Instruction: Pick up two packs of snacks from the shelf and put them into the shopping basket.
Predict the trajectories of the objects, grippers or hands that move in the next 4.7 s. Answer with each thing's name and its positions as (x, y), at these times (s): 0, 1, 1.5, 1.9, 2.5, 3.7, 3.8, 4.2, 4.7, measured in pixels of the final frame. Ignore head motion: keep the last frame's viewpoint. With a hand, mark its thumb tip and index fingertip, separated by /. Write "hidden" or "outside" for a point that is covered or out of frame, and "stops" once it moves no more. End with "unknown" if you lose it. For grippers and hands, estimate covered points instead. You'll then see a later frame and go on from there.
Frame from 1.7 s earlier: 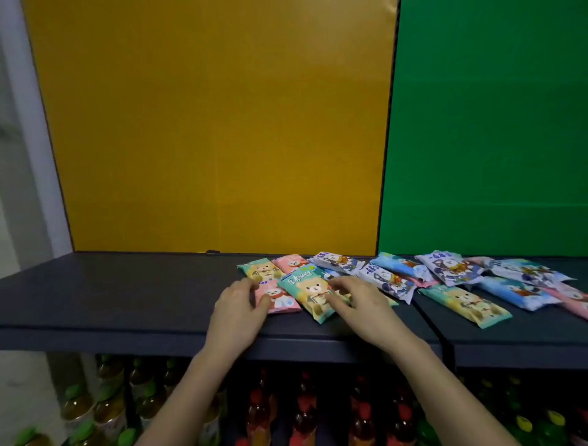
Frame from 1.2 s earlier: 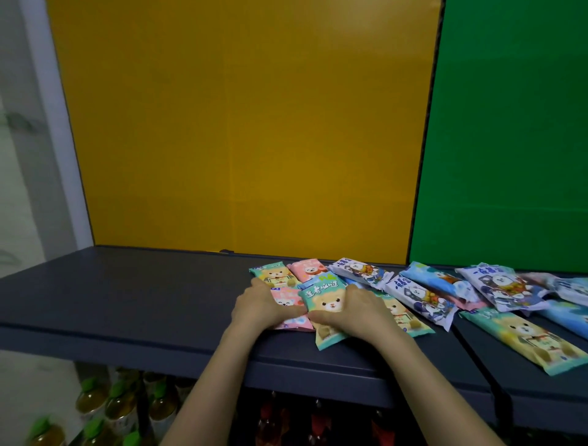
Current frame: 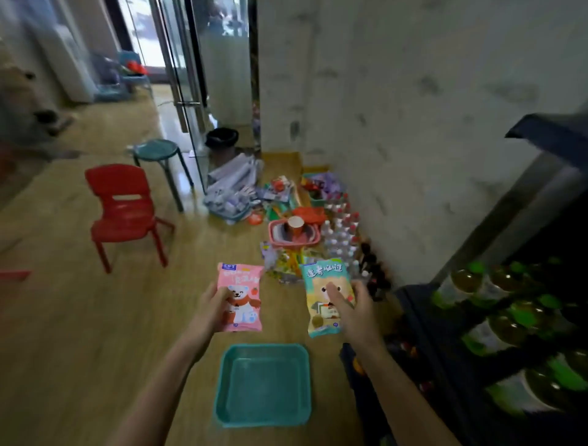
pink polar bear snack pack: (240, 297) (238, 372) stops
green and yellow bear snack pack: (328, 296) (258, 373) stops
left hand: (229, 294)/(238, 291) (236, 372)/(232, 369) (241, 373)/(238, 369) (233, 350)/(233, 347) (283, 233)/(282, 227) unknown
right hand: (326, 287)/(332, 291) (260, 370)/(262, 370) (259, 378)/(261, 374) (272, 360)/(272, 355) (378, 255)/(378, 249) unknown

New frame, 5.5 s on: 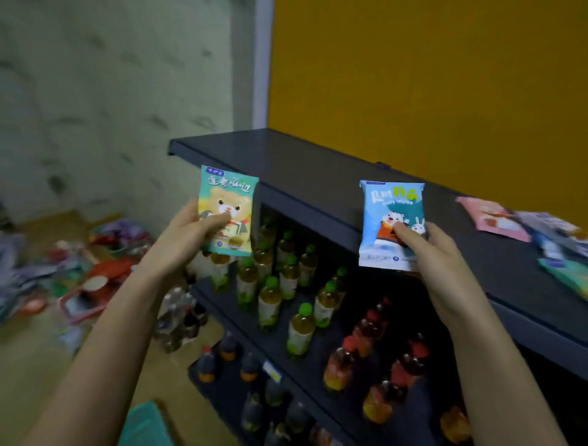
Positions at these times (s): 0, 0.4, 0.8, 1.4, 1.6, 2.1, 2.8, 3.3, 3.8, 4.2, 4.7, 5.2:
green and yellow bear snack pack: (227, 211) outside outside outside outside stops
blue cartoon snack pack: (392, 225) (112, 313) (19, 413) outside outside stops
green and yellow bear snack pack: (569, 275) (569, 275) (569, 275) (569, 275) (569, 275) (569, 275) (569, 275) (569, 275) (569, 275) (569, 275) (586, 293) outside
left hand: (230, 215)/(232, 208) outside outside outside outside outside outside (115, 316)/(123, 311) (422, 325)/(416, 323) (494, 237)/(481, 234) (501, 206)/(469, 194) (497, 217)/(481, 205)
right hand: (389, 220)/(384, 221) (122, 309)/(120, 309) (41, 410)/(33, 413) outside outside outside (143, 314)/(145, 301) outside outside outside (571, 280)/outside outside

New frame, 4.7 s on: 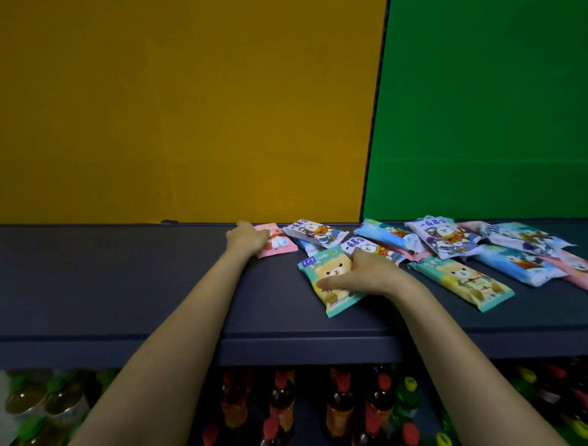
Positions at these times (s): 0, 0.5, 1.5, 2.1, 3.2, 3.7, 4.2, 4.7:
pink polar bear snack pack: (275, 240) (262, 233) hidden hidden outside outside stops
green and yellow bear snack pack: (332, 280) (350, 266) outside outside outside outside stops
left hand: (266, 230)/(243, 227) (269, 239)/(257, 232) unknown
right hand: (317, 278)/(345, 274) (339, 256)/(359, 246) unknown

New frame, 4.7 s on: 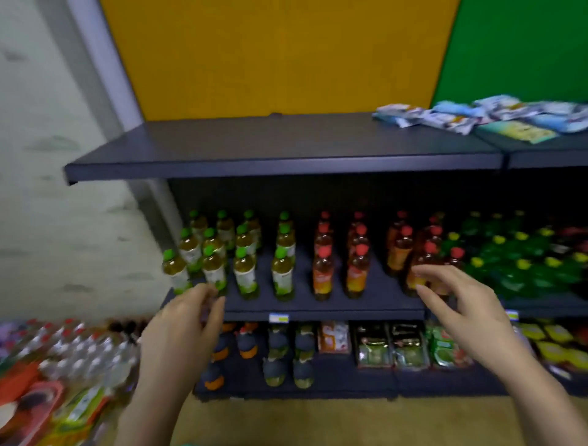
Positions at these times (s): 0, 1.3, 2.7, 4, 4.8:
white and purple snack pack: (401, 110) (413, 106) (180, 333) outside outside
white and purple snack pack: (448, 120) (438, 118) (257, 239) outside outside
left hand: (226, 295)/(221, 293) (417, 97)/(381, 112) (198, 328)/(180, 317) outside outside
right hand: (415, 287)/(407, 267) (434, 120)/(448, 122) (255, 240)/(257, 230) outside outside

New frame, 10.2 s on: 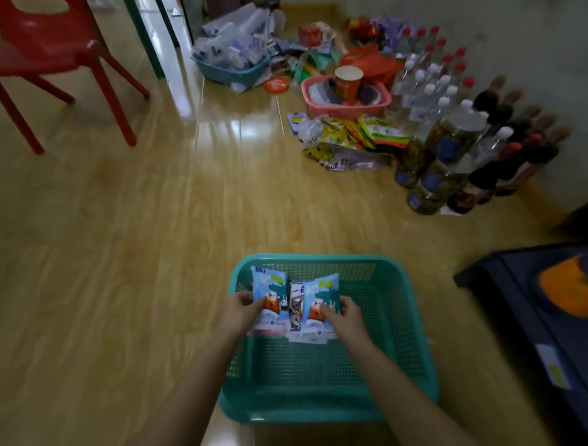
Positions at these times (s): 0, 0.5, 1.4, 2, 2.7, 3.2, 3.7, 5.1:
blue cartoon snack pack: (270, 300) (271, 301) (276, 312) stops
blue cartoon snack pack: (320, 304) (308, 308) (335, 320) stops
right hand: (321, 305)/(327, 300) (309, 310)/(319, 308) unknown

